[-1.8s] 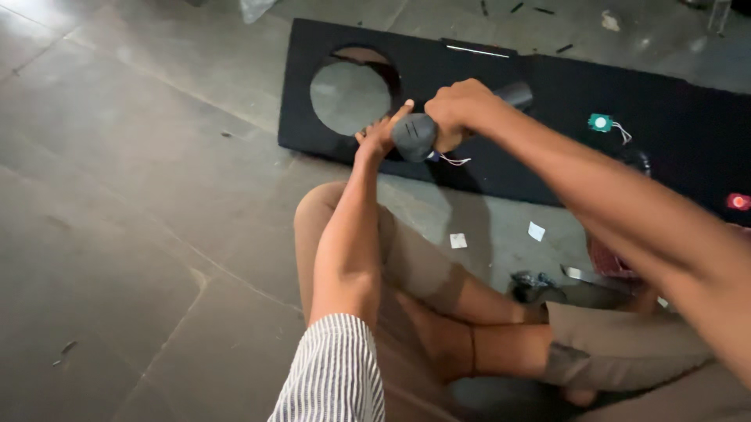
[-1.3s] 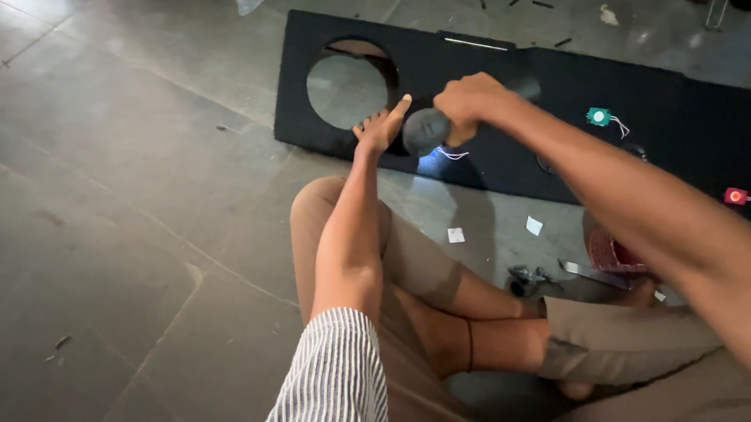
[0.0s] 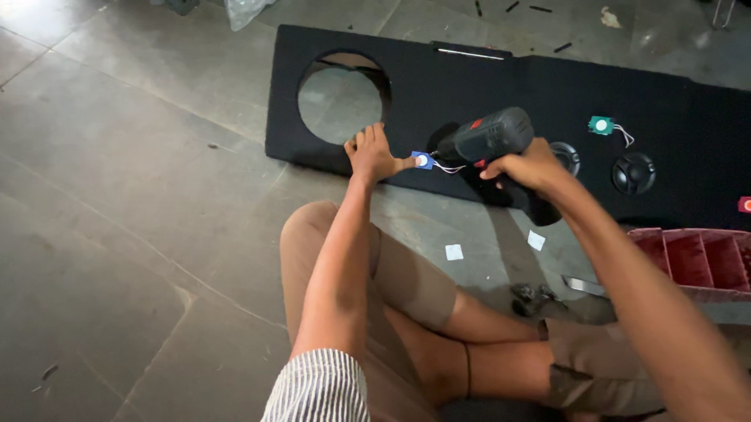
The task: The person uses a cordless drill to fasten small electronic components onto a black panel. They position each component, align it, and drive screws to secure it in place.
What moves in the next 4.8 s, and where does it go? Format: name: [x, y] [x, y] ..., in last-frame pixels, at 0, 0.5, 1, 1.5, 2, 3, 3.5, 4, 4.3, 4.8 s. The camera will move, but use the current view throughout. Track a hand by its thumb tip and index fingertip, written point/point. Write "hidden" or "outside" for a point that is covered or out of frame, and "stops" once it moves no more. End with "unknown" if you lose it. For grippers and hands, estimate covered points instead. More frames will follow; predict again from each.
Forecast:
cordless drill: [499, 147] [498, 147] [464, 134] [468, 128] [467, 140] [514, 166] [529, 263] [518, 268] stops
long black speaker panel: [546, 135] [546, 135] [546, 135] [546, 135] [546, 135] [546, 135] [546, 135] [546, 135] [546, 135] [558, 148]
pink divided plastic basket: [695, 260] [695, 260] [695, 260] [695, 260] [695, 260] [695, 260] [695, 260] [695, 260] outside outside
thin metal drill bit: [432, 154] [435, 155] hidden hidden hidden hidden [505, 206] stops
right hand: [488, 174]/[486, 162] [490, 176]/[493, 166] [479, 154]/[480, 144] [469, 164]/[466, 160] [464, 170]/[466, 175] [505, 195]/[499, 175] [546, 267]/[540, 243] [543, 287]/[533, 240] [614, 271]/[618, 247] [621, 229]/[647, 208]

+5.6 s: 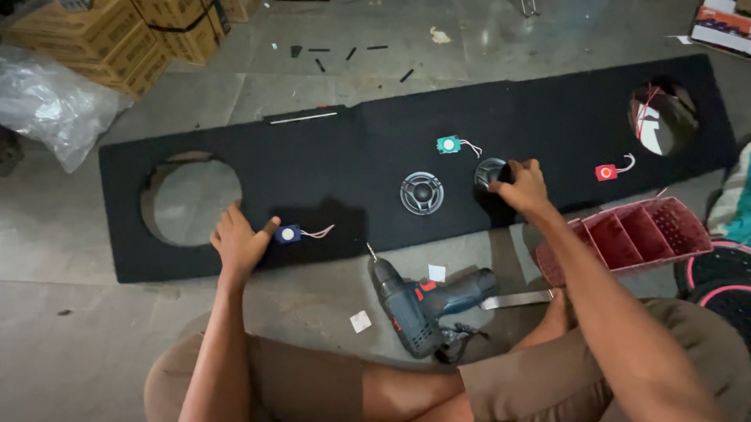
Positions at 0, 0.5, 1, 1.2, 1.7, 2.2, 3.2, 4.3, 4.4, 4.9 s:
long black speaker panel: [422, 170] [416, 170] [397, 180] [395, 181] [396, 182] [394, 185] [392, 187] [405, 179] stops
left hand: [277, 220]/[236, 202] [252, 205]/[226, 204] [236, 208]/[197, 213] [240, 210]/[197, 212] [250, 215]/[198, 212] [253, 216]/[198, 212] [260, 226]/[210, 213] [407, 199]/[387, 163] [418, 207]/[408, 162] [416, 203]/[410, 158]
right hand: [490, 187]/[511, 163] [485, 194]/[504, 169] [469, 205]/[483, 179] [463, 210]/[483, 175] [459, 213]/[479, 182] [459, 217]/[482, 178] [457, 213]/[481, 173] [430, 219]/[419, 157] [421, 216]/[416, 152] [416, 215]/[416, 154]

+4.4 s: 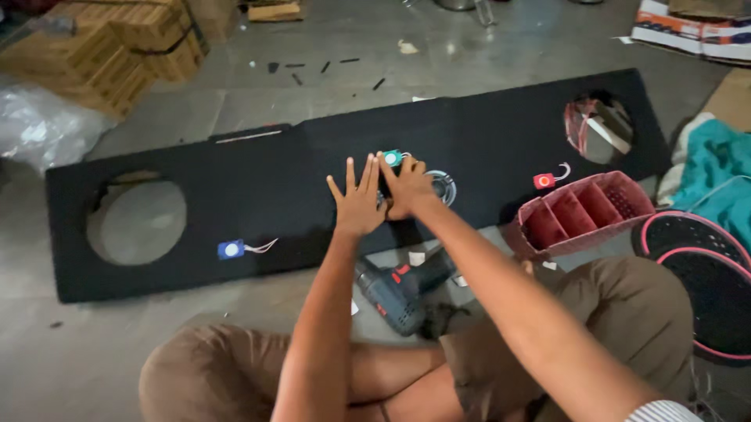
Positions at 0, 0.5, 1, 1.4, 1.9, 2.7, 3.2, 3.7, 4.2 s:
pink divided plastic basket: [581, 212] [581, 212] [581, 212] [581, 212] [581, 212] [581, 212] [581, 212] [571, 203] [570, 201]
left hand: [385, 205]/[373, 163] [383, 201]/[375, 159] [379, 205]/[369, 168] [374, 207]/[365, 173] [369, 212]/[359, 181] [371, 223]/[351, 188] [364, 213]/[347, 187] stops
right hand: [388, 212]/[380, 153] [384, 213]/[380, 155] [381, 208]/[391, 161] [390, 230]/[389, 185] [412, 295]/[387, 263] [415, 294]/[384, 266] [496, 223]/[503, 216] [520, 210]/[528, 211] [522, 207]/[530, 203]

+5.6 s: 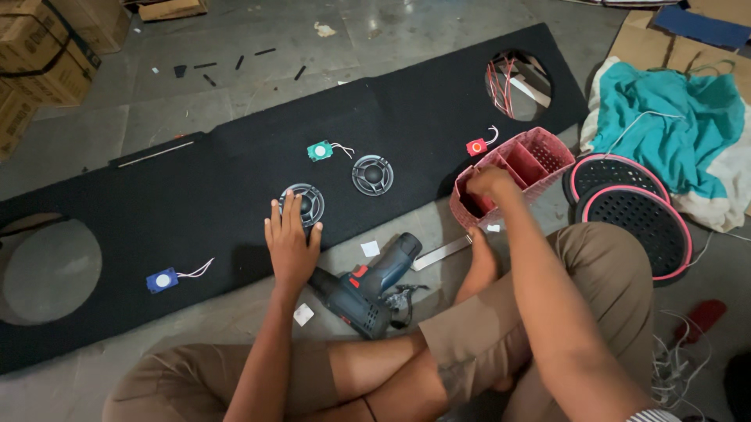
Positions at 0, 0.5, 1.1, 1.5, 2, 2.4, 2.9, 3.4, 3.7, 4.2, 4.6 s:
pink divided plastic basket: [514, 175] [498, 175] [338, 159] [293, 160] [306, 159] [316, 161] [315, 160] [314, 157] [324, 162] [344, 170] [426, 146]
short screwdriver bit: hidden hidden hidden hidden hidden hidden hidden [337, 224] [375, 163] hidden hidden
left hand: [318, 226]/[298, 197] [320, 222]/[303, 194] [353, 232]/[337, 203] [322, 221]/[290, 189] [329, 223]/[292, 189] [333, 225]/[306, 193] [330, 226]/[304, 196] [330, 224]/[305, 196] [331, 225]/[305, 196] [337, 227]/[314, 196] [331, 217]/[316, 200]
right hand: [470, 182]/[475, 180] [458, 186]/[469, 183] [344, 215]/[336, 212] [378, 180]/[365, 184] [353, 231]/[329, 213] [353, 232]/[341, 217] [355, 225]/[344, 217] [349, 213]/[342, 210] [373, 164]/[378, 152] [370, 174]/[375, 179] [455, 148]/[458, 152]

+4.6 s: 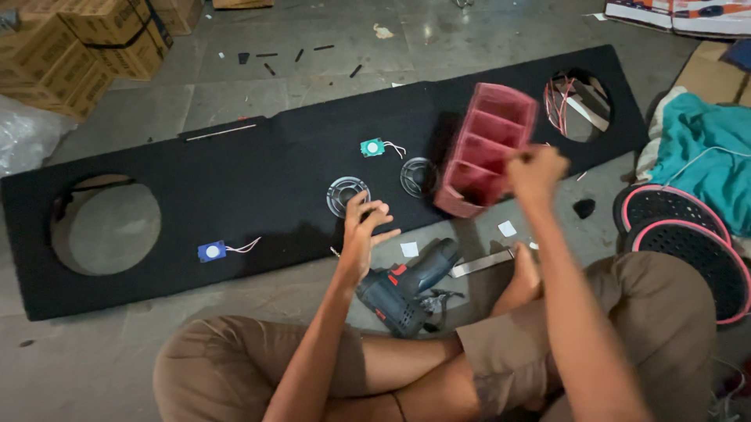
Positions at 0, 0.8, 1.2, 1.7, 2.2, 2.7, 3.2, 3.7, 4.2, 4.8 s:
cordless drill: [399, 288] [399, 288] [399, 288] [399, 288] [384, 293] [366, 228] [405, 195] [395, 207] stops
pink divided plastic basket: [485, 150] [558, 194] stops
short screwdriver bit: hidden hidden [382, 201] [376, 206] [301, 187] [265, 188] hidden hidden hidden hidden
thin metal drill bit: [334, 252] [334, 252] [334, 252] [334, 252] [334, 252] [335, 164] hidden hidden hidden hidden
left hand: [383, 209]/[368, 192] [383, 211]/[383, 194] [374, 207]/[379, 202] [372, 210]/[374, 208] [300, 198]/[306, 195] [265, 187]/[281, 191] [380, 133]/[383, 139] [386, 137]/[383, 143] [385, 142]/[377, 149] [373, 141]/[378, 150]
right hand: [514, 154]/[516, 159] [451, 191]/[442, 190] [391, 205]/[385, 201] [387, 207]/[389, 182] [395, 292]/[359, 261] [384, 248]/[378, 211] [383, 206]/[396, 185] [387, 222]/[406, 178] [391, 220]/[401, 184] [394, 215]/[403, 183]

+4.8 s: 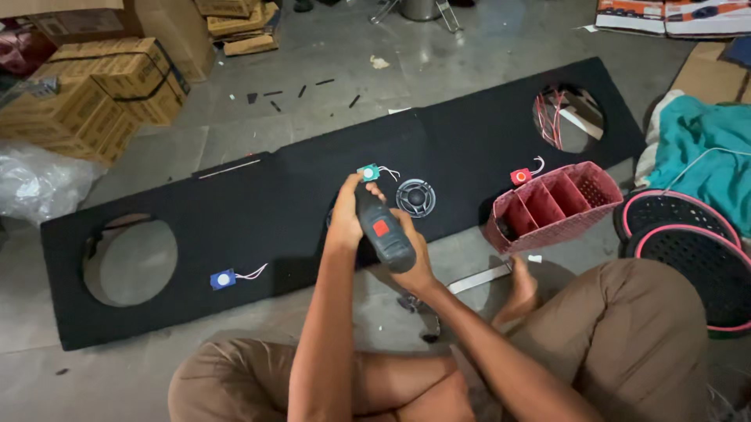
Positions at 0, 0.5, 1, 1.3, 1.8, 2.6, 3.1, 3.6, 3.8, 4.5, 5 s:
cordless drill: [385, 232] [392, 227] [415, 215] [415, 213] [425, 206] [413, 208] [408, 211] [372, 233] stops
short screwdriver bit: hidden [318, 171] [361, 200] [363, 186] [369, 158] [357, 175] [353, 162] stops
thin metal drill bit: hidden [336, 178] [386, 258] [385, 268] [384, 286] stops
left hand: [362, 172]/[367, 180] [341, 178]/[332, 182] [362, 201]/[363, 217] [351, 184]/[357, 180] [360, 157]/[362, 157] [355, 166]/[353, 152] [356, 163]/[363, 158] [344, 169]/[357, 166] [344, 167]/[358, 164] [348, 162]/[363, 157] [349, 162]/[362, 158]
right hand: [383, 242]/[389, 211] [381, 242]/[391, 214] [396, 232]/[395, 221] [407, 221]/[391, 223] [421, 219]/[403, 223] [409, 220]/[394, 225] [390, 232]/[384, 223] [377, 237]/[387, 222] [376, 240]/[386, 217] stops

